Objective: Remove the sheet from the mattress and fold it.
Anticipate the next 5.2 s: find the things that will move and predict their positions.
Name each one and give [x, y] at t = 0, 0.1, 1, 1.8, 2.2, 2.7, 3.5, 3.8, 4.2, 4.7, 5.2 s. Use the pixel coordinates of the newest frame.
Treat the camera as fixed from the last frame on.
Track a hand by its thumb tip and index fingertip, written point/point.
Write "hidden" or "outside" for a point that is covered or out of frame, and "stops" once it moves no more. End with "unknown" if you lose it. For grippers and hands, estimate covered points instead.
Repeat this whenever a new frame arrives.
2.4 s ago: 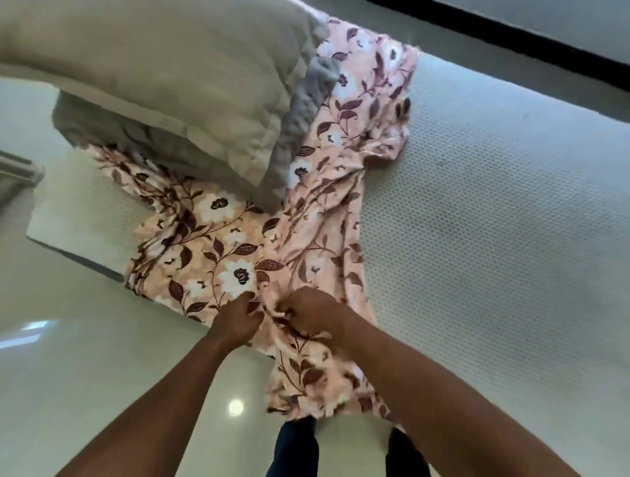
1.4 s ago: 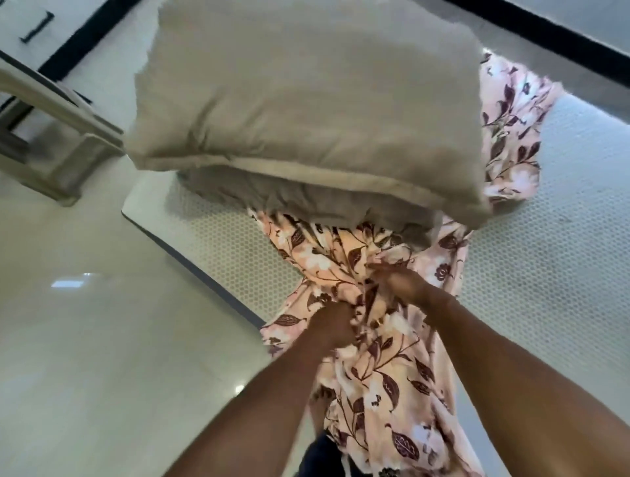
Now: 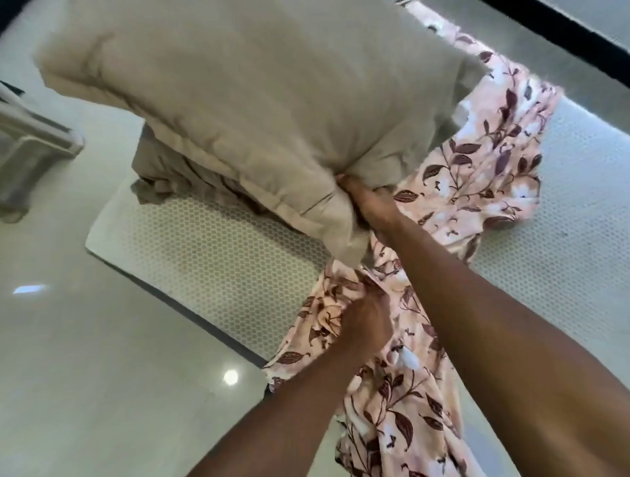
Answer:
pink floral bedsheet: [404, 285] [406, 291] [451, 285] [471, 281] [501, 310] [478, 383] [486, 474] outside hidden hidden hidden
beige pillow: [266, 93] [267, 91] [366, 93] [381, 127] hidden hidden hidden hidden hidden hidden hidden
wrinkled gray-brown pillow: [202, 182] [202, 182] [243, 187] [243, 201] [262, 223] stops
left hand: [382, 313]/[379, 309] [373, 326]/[374, 321] [412, 217]/[420, 196] [411, 230]/[403, 218] [444, 249]/[434, 233] [523, 319]/[484, 283] [488, 450]/[461, 424] outside unknown
right hand: [335, 178]/[342, 182] [356, 194]/[363, 188] [552, 321]/[551, 326] [515, 302]/[512, 294] [584, 361]/[621, 372] [486, 441]/[474, 428] outside/[512, 463] outside unknown

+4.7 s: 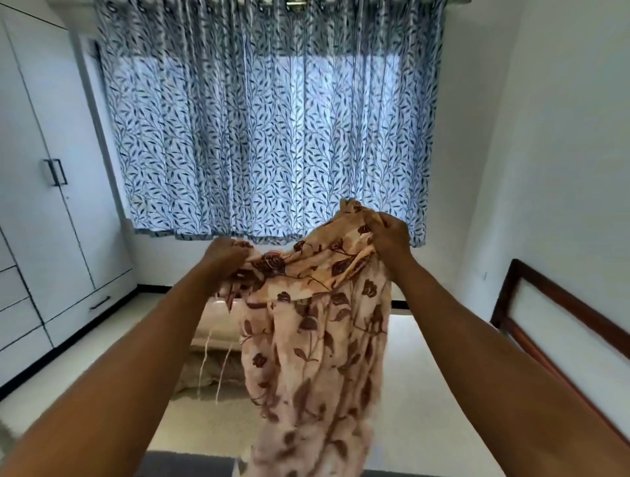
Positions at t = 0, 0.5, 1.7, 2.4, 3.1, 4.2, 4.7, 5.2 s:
pink floral bedsheet: [310, 334] [353, 365] [327, 315] [345, 325] [362, 334] [336, 348] [334, 356] [355, 375]
left hand: [248, 256]/[250, 259] [319, 215]/[329, 210] [300, 214]/[296, 222] [305, 214]/[301, 214] [327, 292]/[317, 294] [335, 259]/[341, 257] [342, 277]/[336, 287] [315, 294]/[320, 301]
right hand: [366, 212]/[363, 229] [379, 303]/[371, 308] [330, 241]/[345, 249] [375, 243]/[373, 257] [369, 199]/[363, 208] [365, 235]/[353, 239] [370, 209]/[366, 224] [363, 246]/[362, 247]

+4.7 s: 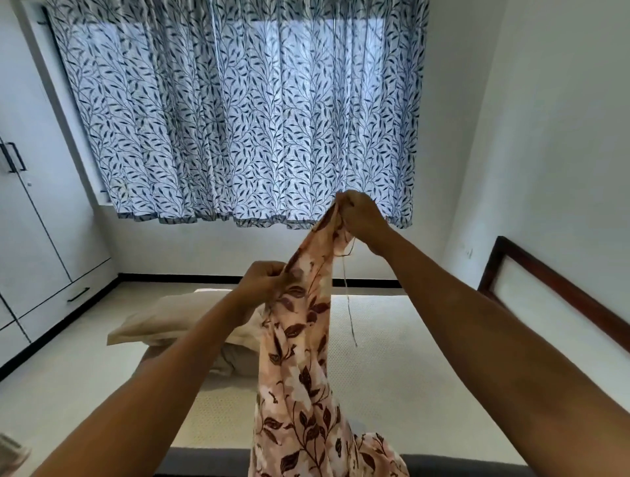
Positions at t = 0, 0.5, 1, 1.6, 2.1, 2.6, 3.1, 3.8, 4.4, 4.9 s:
pink floral bedsheet: [297, 359] [321, 378] [329, 355] [332, 375] [332, 320] [327, 348] [335, 330] [302, 377] [298, 355] [295, 361]
left hand: [305, 273]/[301, 283] [278, 290]/[283, 298] [302, 311]/[293, 325] [332, 242]/[322, 251] [263, 293]/[256, 305] [307, 225]/[297, 240] [242, 249]/[244, 245] [199, 267]/[206, 262] [257, 261]/[266, 256] [249, 265]/[255, 273]
right hand: [338, 193]/[334, 210] [330, 235]/[331, 236] [336, 209]/[328, 220] [323, 270]/[318, 271] [359, 181]/[354, 179] [313, 241]/[319, 247] [333, 231]/[343, 238] [321, 224]/[322, 228] [303, 266]/[316, 261] [320, 239]/[309, 238]

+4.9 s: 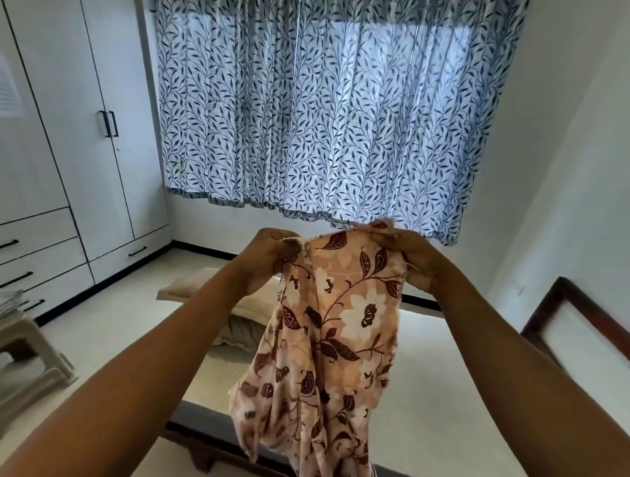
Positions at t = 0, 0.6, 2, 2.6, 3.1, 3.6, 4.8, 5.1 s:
pink floral bedsheet: [330, 349] [313, 390] [319, 416] [332, 378] [328, 346] [345, 341] [340, 364] [335, 408]
left hand: [303, 250]/[308, 258] [278, 296]/[267, 302] [314, 266]/[326, 295] [333, 263]/[339, 257] [311, 232]/[306, 256] [280, 295]/[268, 301] [248, 251]/[263, 251] [281, 319]/[275, 321]
right hand: [373, 240]/[361, 237] [339, 276]/[340, 280] [318, 300]/[319, 286] [342, 235]/[336, 233] [378, 203]/[378, 211] [391, 202]/[392, 211] [420, 262]/[420, 268] [420, 356]/[424, 342]

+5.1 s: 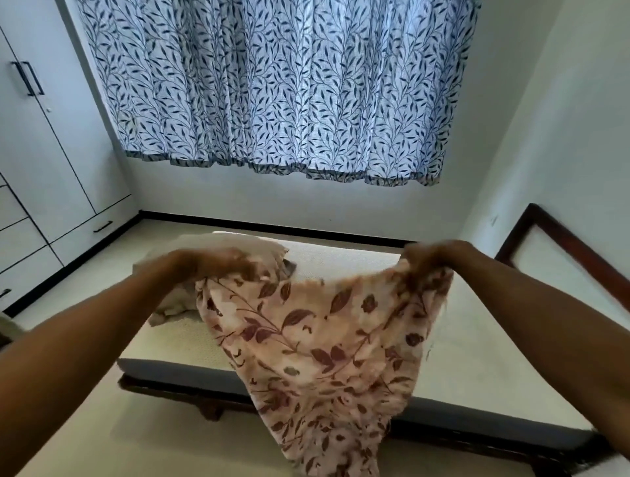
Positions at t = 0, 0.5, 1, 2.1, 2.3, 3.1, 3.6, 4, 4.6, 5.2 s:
pink floral bedsheet: [330, 354] [335, 321] [344, 298] [308, 301] [326, 318] [332, 321] [349, 312] [336, 323] [324, 318] [338, 336]
left hand: [264, 276]/[258, 280] [221, 193]/[221, 199] [240, 247]/[227, 241] [304, 164]/[313, 172] [280, 213]/[288, 231] [253, 190]/[258, 200] [266, 204]/[270, 179] [243, 163]/[252, 157] [266, 218]/[268, 235] [252, 249]/[261, 250]
right hand: [408, 294]/[411, 281] [370, 245]/[374, 248] [413, 184]/[419, 186] [318, 272]/[312, 256] [349, 209]/[333, 214] [389, 240]/[385, 236] [444, 257]/[441, 266] [417, 198]/[378, 227] [374, 193]/[354, 197] [395, 208]/[382, 206]

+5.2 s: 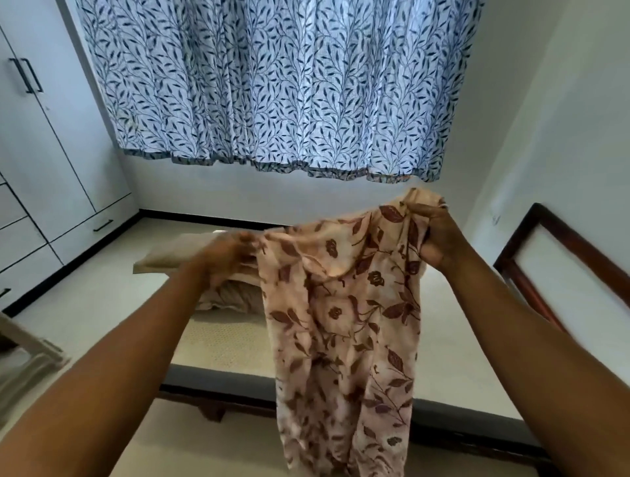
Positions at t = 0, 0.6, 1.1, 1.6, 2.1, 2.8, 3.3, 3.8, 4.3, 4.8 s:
pink floral bedsheet: [345, 339] [340, 312] [314, 314] [297, 331] [311, 313] [315, 292] [297, 349] [292, 382] [295, 350] [299, 327]
left hand: [257, 250]/[266, 251] [232, 182]/[247, 181] [208, 191]/[217, 190] [178, 203]/[182, 205] [193, 207]/[202, 207] [186, 187]/[198, 188] [176, 242]/[184, 247] [196, 299]/[205, 301] [172, 245]/[183, 242] [190, 233]/[197, 229]
right hand: [403, 208]/[391, 206] [446, 208]/[420, 210] [396, 217]/[387, 217] [391, 222]/[381, 222] [407, 196]/[393, 201] [430, 179]/[413, 176] [350, 266]/[342, 274] [357, 291]/[354, 287] [393, 271]/[391, 271] [409, 259]/[424, 267]

